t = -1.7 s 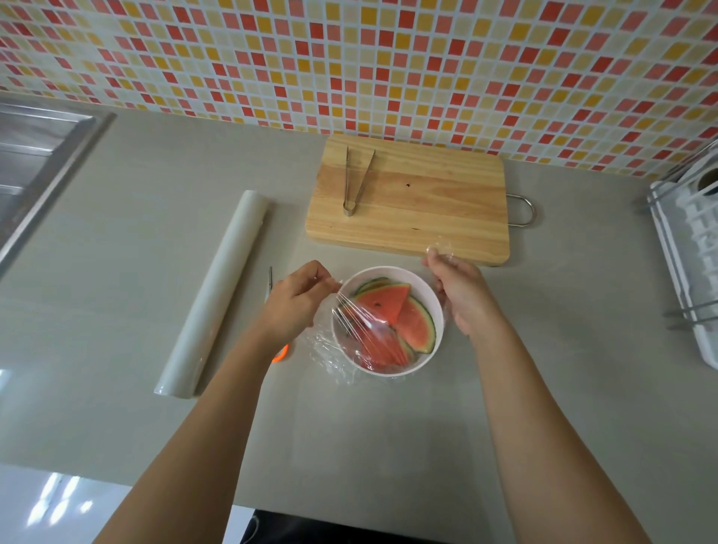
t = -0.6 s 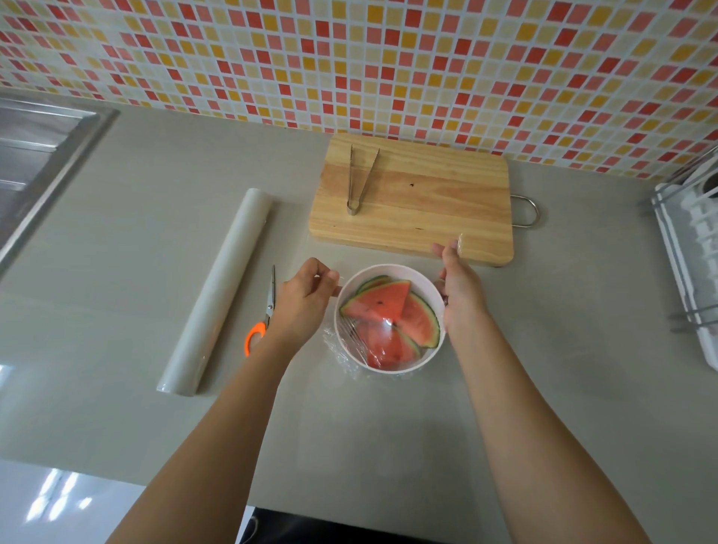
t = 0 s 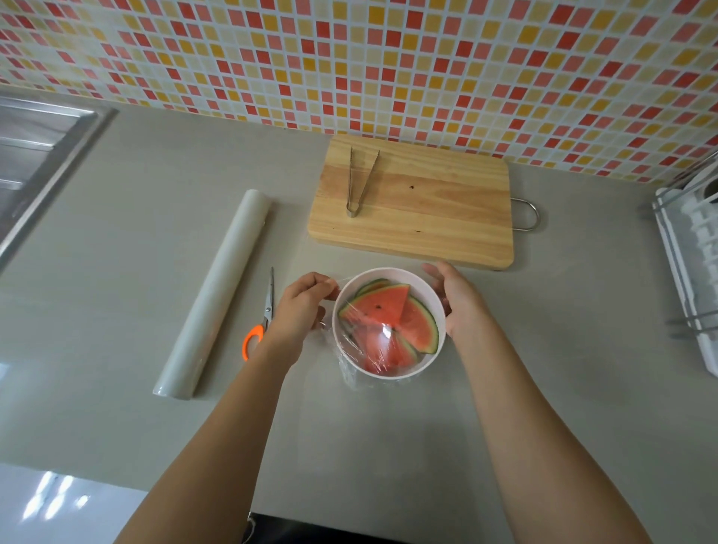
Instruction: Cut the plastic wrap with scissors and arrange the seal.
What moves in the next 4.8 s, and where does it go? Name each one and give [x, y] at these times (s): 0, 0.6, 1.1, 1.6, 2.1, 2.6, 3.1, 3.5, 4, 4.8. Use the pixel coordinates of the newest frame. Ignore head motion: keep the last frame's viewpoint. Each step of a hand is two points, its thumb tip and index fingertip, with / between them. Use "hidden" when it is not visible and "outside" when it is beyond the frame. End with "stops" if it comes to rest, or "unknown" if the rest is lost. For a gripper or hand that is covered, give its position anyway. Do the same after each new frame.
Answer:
left hand: [327, 282]/[338, 292] [347, 275]/[342, 287] [359, 276]/[346, 285] [353, 262]/[346, 277] [346, 259]/[343, 272] [349, 272]/[347, 278] [339, 283]/[329, 253] [337, 285]/[338, 258] [337, 291]/[339, 261] [330, 297]/[338, 264]
right hand: [439, 257]/[416, 269] [410, 257]/[406, 278] [413, 265]/[414, 267] [405, 257]/[408, 265] [409, 253]/[405, 261] [408, 264]/[407, 262] [423, 284]/[432, 246] [426, 292]/[431, 264] [416, 275]/[424, 264] [450, 267]/[402, 264]

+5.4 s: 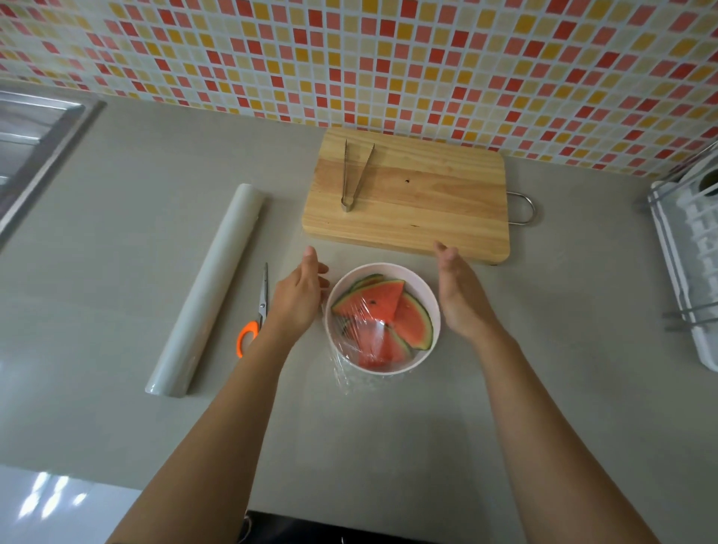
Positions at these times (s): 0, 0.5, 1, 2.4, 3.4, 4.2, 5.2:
clear plastic wrap sheet: [378, 321] [375, 323] [381, 313] [399, 319] [398, 314] [396, 315] [394, 323]
white bowl of watermelon slices: [383, 319] [382, 318] [386, 318] [401, 323] [398, 322] stops
left hand: [309, 251]/[336, 276] [321, 319]/[345, 342] [315, 257]/[342, 293] [360, 250]/[364, 273] [379, 253]/[365, 266] [366, 248]/[360, 260] [348, 279]/[354, 246]
right hand: [454, 245]/[423, 242] [420, 265]/[392, 273] [447, 339]/[434, 320] [418, 248]/[412, 265] [414, 251]/[416, 258] [418, 246]/[412, 258] [416, 277]/[413, 260]

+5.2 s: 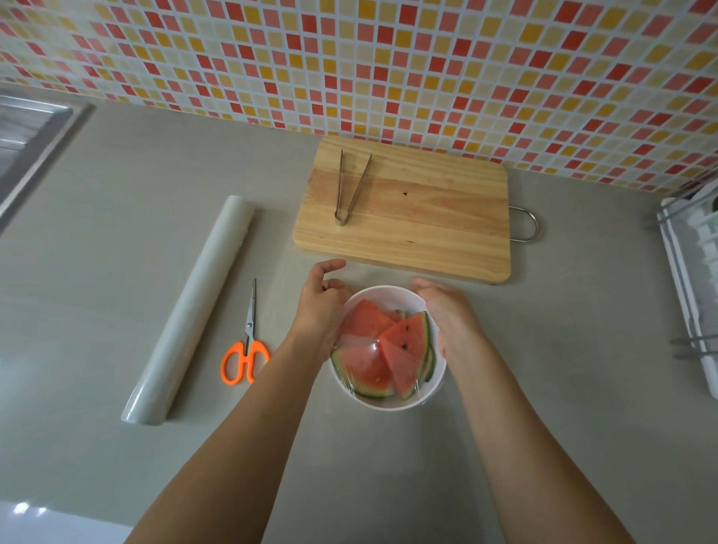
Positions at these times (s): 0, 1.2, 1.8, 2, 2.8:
clear plastic wrap sheet: [387, 344] [387, 347] [388, 347] [387, 347] [387, 313]
white bowl of watermelon slices: [387, 348] [389, 347] [389, 348] [388, 349] [388, 313]
left hand: [340, 298]/[345, 265] [315, 289]/[353, 306] [356, 266]/[400, 295] [347, 260]/[401, 301] [322, 279]/[366, 284]
right hand: [411, 297]/[408, 277] [466, 264]/[406, 279] [464, 321]/[426, 298] [484, 324]/[439, 298] [483, 290]/[434, 259]

